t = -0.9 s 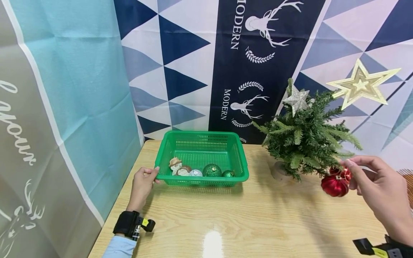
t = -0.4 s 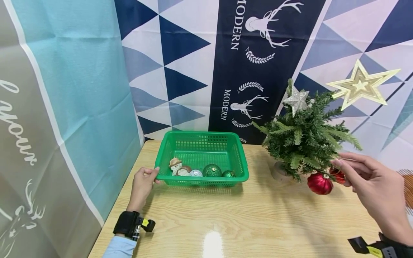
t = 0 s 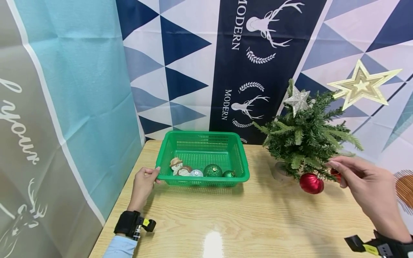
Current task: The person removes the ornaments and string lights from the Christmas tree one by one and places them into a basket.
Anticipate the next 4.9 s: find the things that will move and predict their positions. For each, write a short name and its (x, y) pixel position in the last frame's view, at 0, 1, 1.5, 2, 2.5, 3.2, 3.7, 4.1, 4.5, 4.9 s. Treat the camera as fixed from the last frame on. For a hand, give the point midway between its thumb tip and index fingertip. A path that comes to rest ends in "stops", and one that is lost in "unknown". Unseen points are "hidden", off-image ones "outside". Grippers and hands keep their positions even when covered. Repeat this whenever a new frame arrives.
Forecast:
red ribbed ball ornament: (312, 183) (299, 183) (291, 181) (290, 180) (291, 175) (292, 181) (294, 185) (282, 184) (268, 181) (260, 176)
right hand: (338, 162) (320, 163) (310, 162) (302, 160) (300, 157) (314, 161) (312, 164) (299, 163) (284, 161) (273, 156)

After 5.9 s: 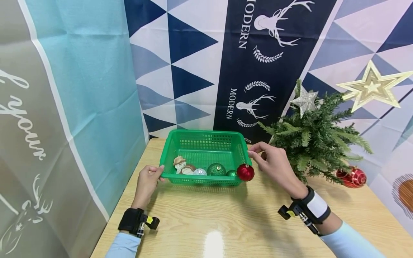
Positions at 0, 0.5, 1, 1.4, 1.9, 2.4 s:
red ribbed ball ornament: (245, 172) (238, 169) (233, 167) (231, 166) stops
right hand: (256, 153) (250, 150) (245, 149) (241, 152) (239, 162) (245, 174)

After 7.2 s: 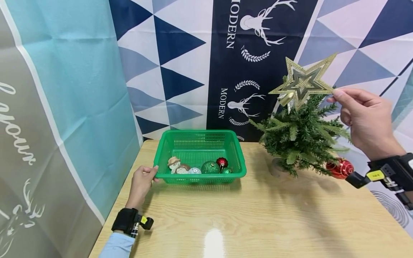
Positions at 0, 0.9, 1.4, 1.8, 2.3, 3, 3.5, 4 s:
large gold star topper: (302, 83) (281, 95) (269, 105) (265, 109) (255, 115) (245, 123) (240, 129) (235, 136)
right hand: (341, 93) (317, 103) (305, 109) (299, 114) (291, 117) (279, 124) (274, 130) (268, 135)

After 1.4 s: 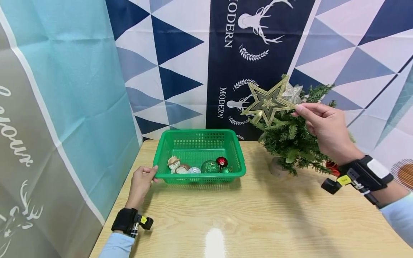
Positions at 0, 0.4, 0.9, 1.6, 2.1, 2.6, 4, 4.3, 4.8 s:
large gold star topper: (267, 104) (264, 108) (254, 114) (243, 122) (239, 129) (234, 135) (222, 158) (220, 160) (218, 166)
right hand: (304, 108) (298, 112) (290, 116) (278, 123) (273, 129) (266, 134) (247, 151) (244, 155) (240, 159)

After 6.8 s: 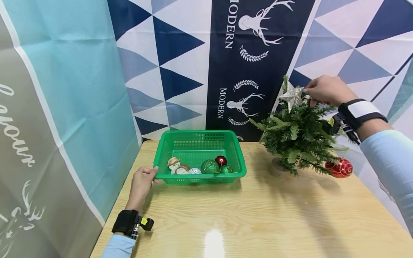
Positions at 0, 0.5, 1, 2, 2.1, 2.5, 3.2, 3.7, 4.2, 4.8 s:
small silver glitter star: (292, 97) (290, 96) (293, 96) (298, 91) (300, 86) (294, 89) (278, 90) (268, 96) (260, 102) (251, 112)
right hand: (310, 89) (309, 87) (311, 89) (321, 86) (324, 83) (318, 88) (305, 91) (294, 95) (286, 102) (276, 111)

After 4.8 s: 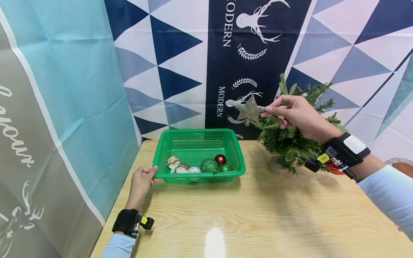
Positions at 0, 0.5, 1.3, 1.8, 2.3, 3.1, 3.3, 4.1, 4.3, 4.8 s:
small silver glitter star: (249, 110) (244, 117) (239, 124) (235, 131) (234, 138) (231, 151) (228, 155) (224, 166) (222, 167) (221, 170)
right hand: (275, 110) (270, 116) (263, 122) (260, 129) (256, 136) (252, 148) (249, 151) (240, 163) (239, 165) (236, 167)

